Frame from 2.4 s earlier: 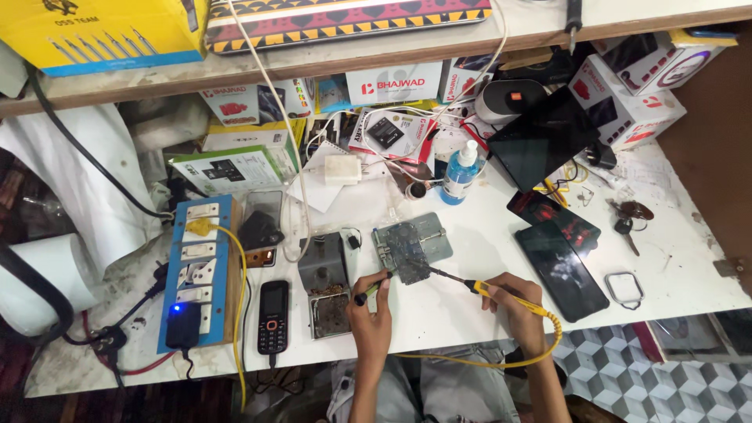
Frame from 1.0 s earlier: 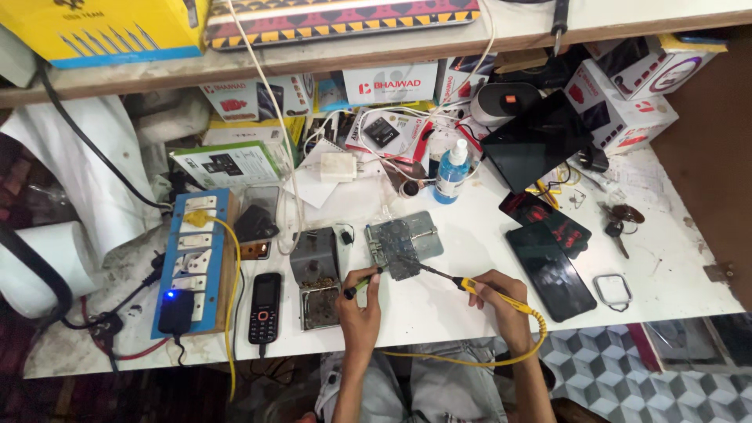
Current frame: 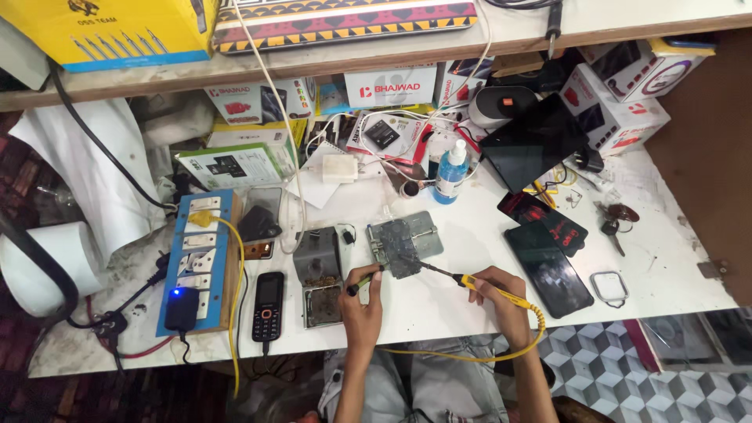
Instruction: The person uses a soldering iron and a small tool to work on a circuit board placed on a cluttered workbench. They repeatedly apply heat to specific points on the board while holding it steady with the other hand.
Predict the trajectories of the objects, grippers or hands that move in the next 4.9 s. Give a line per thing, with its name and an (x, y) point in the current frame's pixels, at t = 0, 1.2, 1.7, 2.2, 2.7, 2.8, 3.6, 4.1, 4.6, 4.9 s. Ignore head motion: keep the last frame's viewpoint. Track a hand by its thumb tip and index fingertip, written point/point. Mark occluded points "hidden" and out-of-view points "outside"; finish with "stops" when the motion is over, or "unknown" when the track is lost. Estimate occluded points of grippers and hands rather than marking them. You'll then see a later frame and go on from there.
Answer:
green and black precision tool: (364, 281) (364, 281) (365, 281) (365, 282) (365, 281) (365, 281) (367, 282) (368, 284) (360, 307) (333, 336)
left hand: (378, 274)/(376, 269) (377, 274)/(377, 268) (378, 274)/(377, 268) (378, 274)/(378, 269) (378, 274)/(376, 269) (378, 273)/(376, 269) (378, 274)/(378, 269) (380, 276)/(380, 273) (373, 297)/(372, 293) (346, 326)/(345, 320)

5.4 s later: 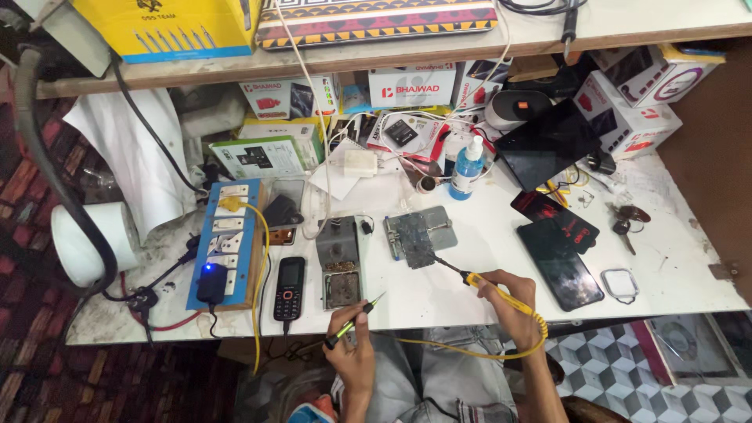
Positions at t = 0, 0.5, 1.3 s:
yellow soldering iron: (476, 280) (426, 292) (356, 300)
green and black precision tool: (349, 325) (307, 341) (258, 358)
left hand: (362, 316)/(360, 310) (316, 329)/(310, 325) (262, 354)/(258, 350)
right hand: (484, 285)/(480, 282) (428, 295)/(427, 287) (353, 298)/(354, 296)

